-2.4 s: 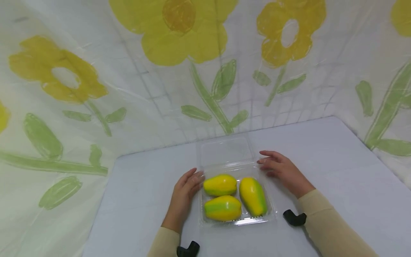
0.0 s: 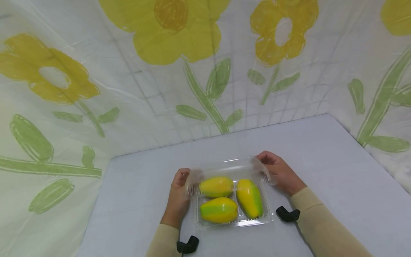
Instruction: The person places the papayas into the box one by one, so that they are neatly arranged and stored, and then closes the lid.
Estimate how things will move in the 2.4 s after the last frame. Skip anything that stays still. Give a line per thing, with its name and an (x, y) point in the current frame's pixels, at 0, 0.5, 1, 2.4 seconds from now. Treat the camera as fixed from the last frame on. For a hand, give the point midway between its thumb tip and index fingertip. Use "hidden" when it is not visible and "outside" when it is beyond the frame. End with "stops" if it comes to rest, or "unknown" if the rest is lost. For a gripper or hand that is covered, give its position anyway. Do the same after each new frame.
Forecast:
left hand: (192, 175) (190, 179) (189, 185) (198, 234)
right hand: (252, 164) (253, 167) (257, 172) (275, 221)

